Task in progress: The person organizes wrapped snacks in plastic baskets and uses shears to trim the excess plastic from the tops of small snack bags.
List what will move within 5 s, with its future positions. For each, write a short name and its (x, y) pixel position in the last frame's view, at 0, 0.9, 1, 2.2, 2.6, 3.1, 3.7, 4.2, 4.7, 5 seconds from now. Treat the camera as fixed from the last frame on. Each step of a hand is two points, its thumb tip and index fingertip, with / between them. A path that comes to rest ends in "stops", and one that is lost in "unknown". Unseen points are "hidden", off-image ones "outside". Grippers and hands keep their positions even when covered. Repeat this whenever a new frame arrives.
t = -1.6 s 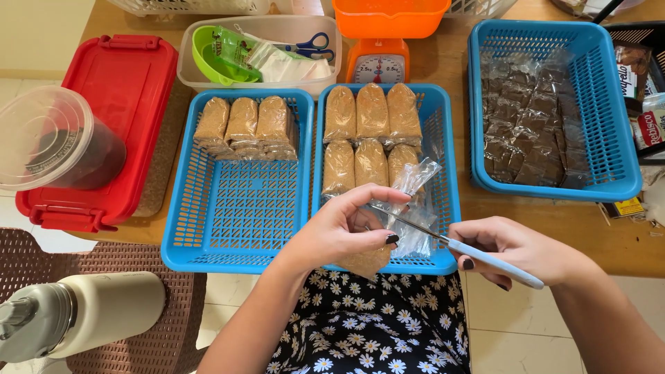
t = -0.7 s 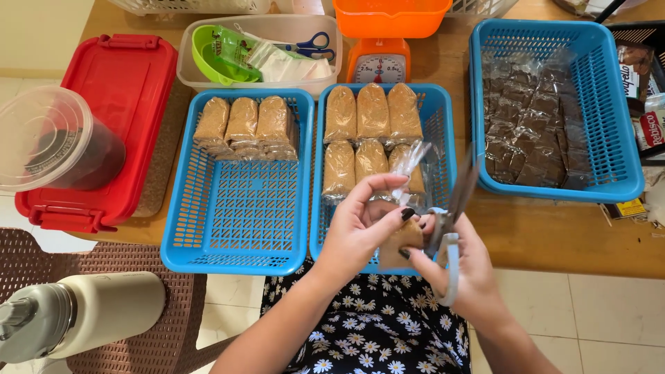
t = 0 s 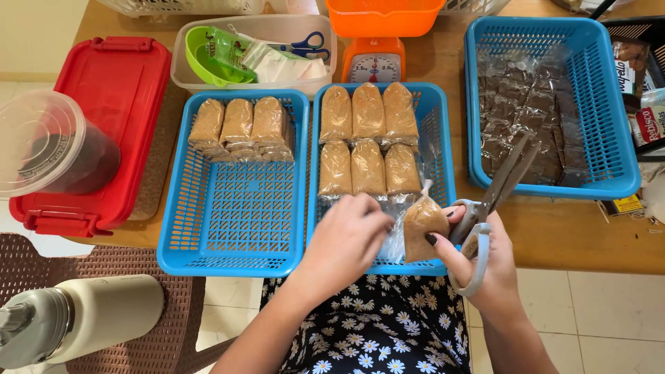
large shears with pale blue handles: (480, 211) (459, 210) (458, 207) (490, 204) (465, 203) (465, 200) (460, 201) (412, 166) (386, 144) (420, 149)
small tan snack bag: (424, 229) (398, 226) (369, 219) hidden (217, 167) (217, 172) (216, 178) (216, 184) stops
left hand: (387, 230)/(387, 225) (391, 224)/(396, 206) (359, 212)/(369, 192) (231, 199)/(243, 175) (222, 197)/(230, 171) (246, 204)/(232, 178) (255, 191)/(247, 167) (353, 206)/(359, 176) (360, 208)/(361, 179) (354, 196)/(352, 168)
right hand: (434, 238)/(452, 221) (411, 239)/(430, 217) (406, 240)/(424, 221) (441, 229)/(456, 215) (427, 229)/(442, 216) (428, 227)/(441, 215) (424, 226)/(437, 214) (394, 195)/(411, 176) (378, 174)/(391, 154) (386, 181)/(405, 158)

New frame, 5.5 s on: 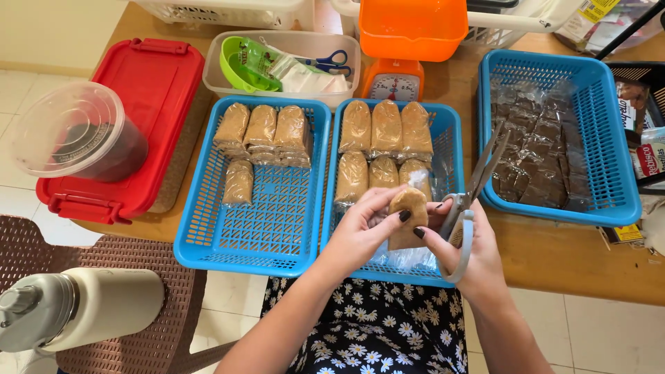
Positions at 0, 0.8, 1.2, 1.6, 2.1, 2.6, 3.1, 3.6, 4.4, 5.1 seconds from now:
large shears with pale blue handles: (467, 202) (461, 217) (474, 239) (462, 257) (460, 254) (457, 256) (467, 235) (506, 225) (470, 225) (479, 213)
small tan snack bag: (407, 218) (401, 236) (383, 237) (380, 257) (379, 261) (378, 261) (412, 245) (450, 224) (418, 228) (293, 172)
clear plastic offcut: hidden (411, 149) (408, 151) (420, 176) (425, 186) (424, 187) (415, 167) (409, 241) hidden hidden
left hand: (404, 213)/(407, 186) (397, 212)/(409, 188) (390, 213)/(408, 193) (399, 234)/(418, 207) (401, 244)/(423, 213) (401, 247)/(424, 212) (413, 207)/(414, 181) (396, 246)/(401, 240) (412, 228)/(416, 193) (288, 163)/(287, 144)
right hand: (424, 231)/(443, 214) (420, 248)/(434, 228) (472, 279)/(470, 263) (478, 301)/(479, 287) (468, 290)/(484, 281) (463, 281)/(474, 287) (424, 260)/(439, 243) (460, 242)/(478, 230) (429, 247)/(446, 230) (433, 233)/(454, 219)

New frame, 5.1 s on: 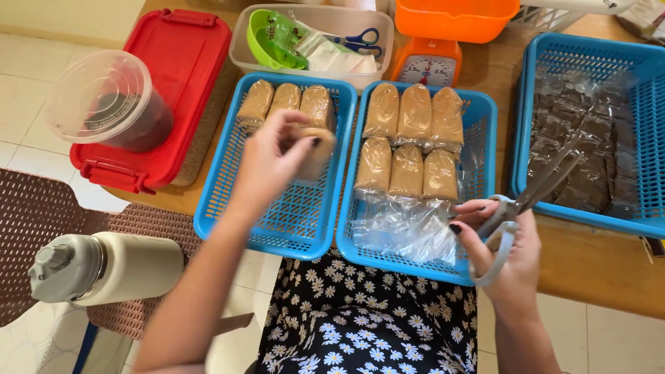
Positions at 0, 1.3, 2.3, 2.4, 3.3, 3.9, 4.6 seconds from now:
small tan snack bag: (314, 153) (288, 165) stops
left hand: (309, 143)/(309, 123) (271, 184)/(290, 158) (256, 158)/(259, 153) (255, 158)/(259, 153) (241, 143)/(245, 119) (242, 138)/(245, 105) (294, 152)/(311, 117)

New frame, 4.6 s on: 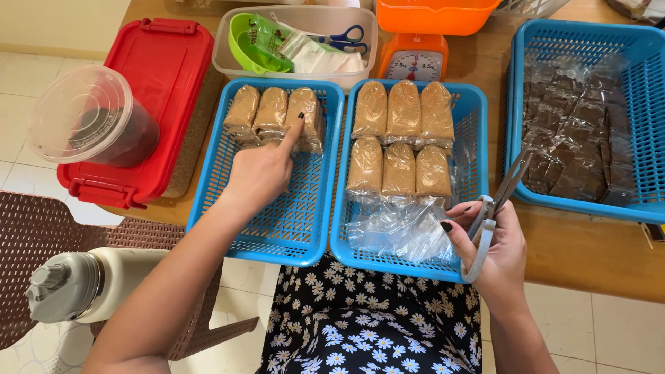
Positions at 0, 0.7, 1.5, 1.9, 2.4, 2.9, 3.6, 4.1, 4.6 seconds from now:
large shears with pale blue handles: (490, 210) (491, 208) (476, 211) (484, 211) (478, 213) (484, 220) (501, 225) (486, 249) (483, 248)
small tan snack bag: (365, 166) (371, 164) (416, 204) (426, 214) (425, 213) (423, 219) (398, 232) (397, 253) (394, 258)
clear plastic offcut: hidden hidden hidden hidden hidden (430, 128) (428, 133) (447, 158) (459, 176)
left hand: (284, 157)/(298, 120) (369, 164)/(364, 138) (409, 196)/(424, 166) (418, 198)/(414, 181) (416, 198)/(407, 197) (416, 198)/(433, 172) (409, 201)/(423, 166) (419, 224)/(443, 192) (426, 238)/(451, 206)
right hand: (443, 220)/(468, 215) (445, 220)/(469, 217) (422, 230)/(447, 214) (439, 227)/(455, 217) (437, 233)/(449, 220) (431, 243)/(449, 229) (488, 257)/(482, 238) (502, 285)/(499, 279) (497, 278)/(503, 277)

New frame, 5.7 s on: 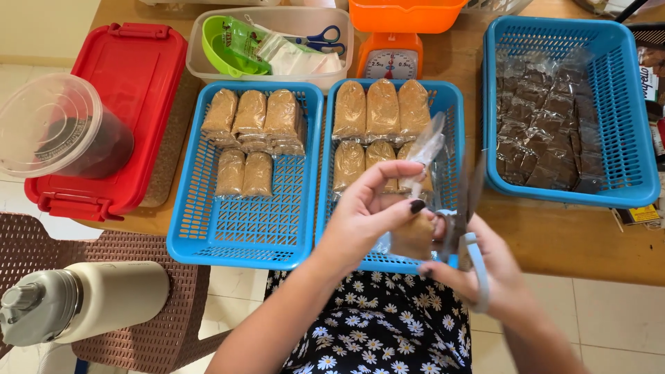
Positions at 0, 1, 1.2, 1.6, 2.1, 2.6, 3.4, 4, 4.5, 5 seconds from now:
large shears with pale blue handles: (460, 231) (508, 218) (485, 219) (470, 222) (465, 224) (463, 213) (485, 205) (485, 205) (481, 205) (476, 206)
small tan snack bag: (412, 233) (450, 228) (431, 232) (423, 238) (420, 237) (374, 214) (287, 176) stops
small tan snack bag: (412, 165) (412, 165) (412, 165) (412, 165) (412, 165) (412, 165) (412, 165) (412, 165) (412, 165) (427, 169)
clear plastic offcut: (426, 148) (404, 224) hidden hidden hidden hidden hidden hidden hidden hidden
left hand: (415, 205)/(418, 172) (399, 233)/(397, 210) (411, 218)/(422, 186) (410, 228)/(408, 206) (408, 230)/(421, 201) (359, 209)/(374, 203) (287, 161)/(274, 163) (286, 193)/(290, 161) (293, 183)/(298, 156) (413, 169)/(404, 160)
right hand: (426, 269)/(438, 232) (460, 241)/(468, 235) (441, 245)/(453, 232) (436, 250)/(444, 234) (431, 250)/(440, 235) (420, 243)/(432, 228) (448, 224)/(455, 219) (449, 224)/(455, 218) (441, 221)/(452, 217) (436, 221)/(448, 217)

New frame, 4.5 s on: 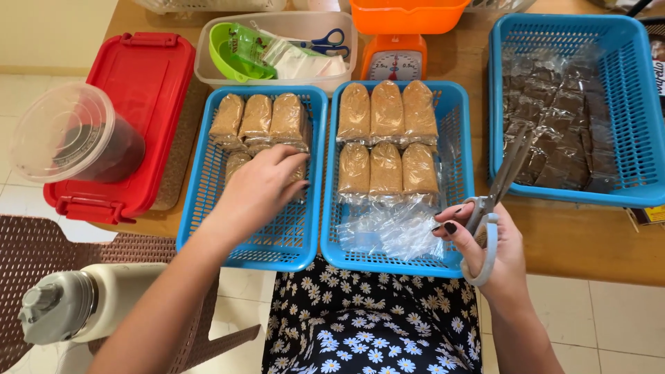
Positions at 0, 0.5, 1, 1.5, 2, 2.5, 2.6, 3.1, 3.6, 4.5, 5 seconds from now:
large shears with pale blue handles: (486, 206) (482, 207) (482, 204) (478, 199) (465, 205) (462, 209) (458, 211) (456, 213) (483, 227) (468, 252) (464, 251)
small tan snack bag: (419, 169) (426, 171) (430, 170) (433, 192) (429, 213) (420, 231) (417, 235) (411, 231) (381, 240) (372, 268) (371, 267)
left hand: (298, 185)/(302, 159) (418, 170)/(408, 161) (418, 167)/(416, 152) (416, 186)/(418, 166) (415, 213)/(422, 203) (413, 212)/(425, 183) (402, 214)/(429, 190) (404, 205)/(416, 186) (389, 204)/(405, 184) (403, 244)/(424, 216) (404, 245)/(423, 213)
right hand: (446, 222)/(457, 218) (441, 222)/(454, 218) (441, 221)/(453, 217) (433, 224)/(451, 205) (430, 223)/(440, 217) (429, 231)/(433, 223) (428, 238)/(428, 220) (420, 237)/(424, 222) (475, 277)/(473, 247) (486, 297)/(494, 284) (468, 281)/(484, 286)

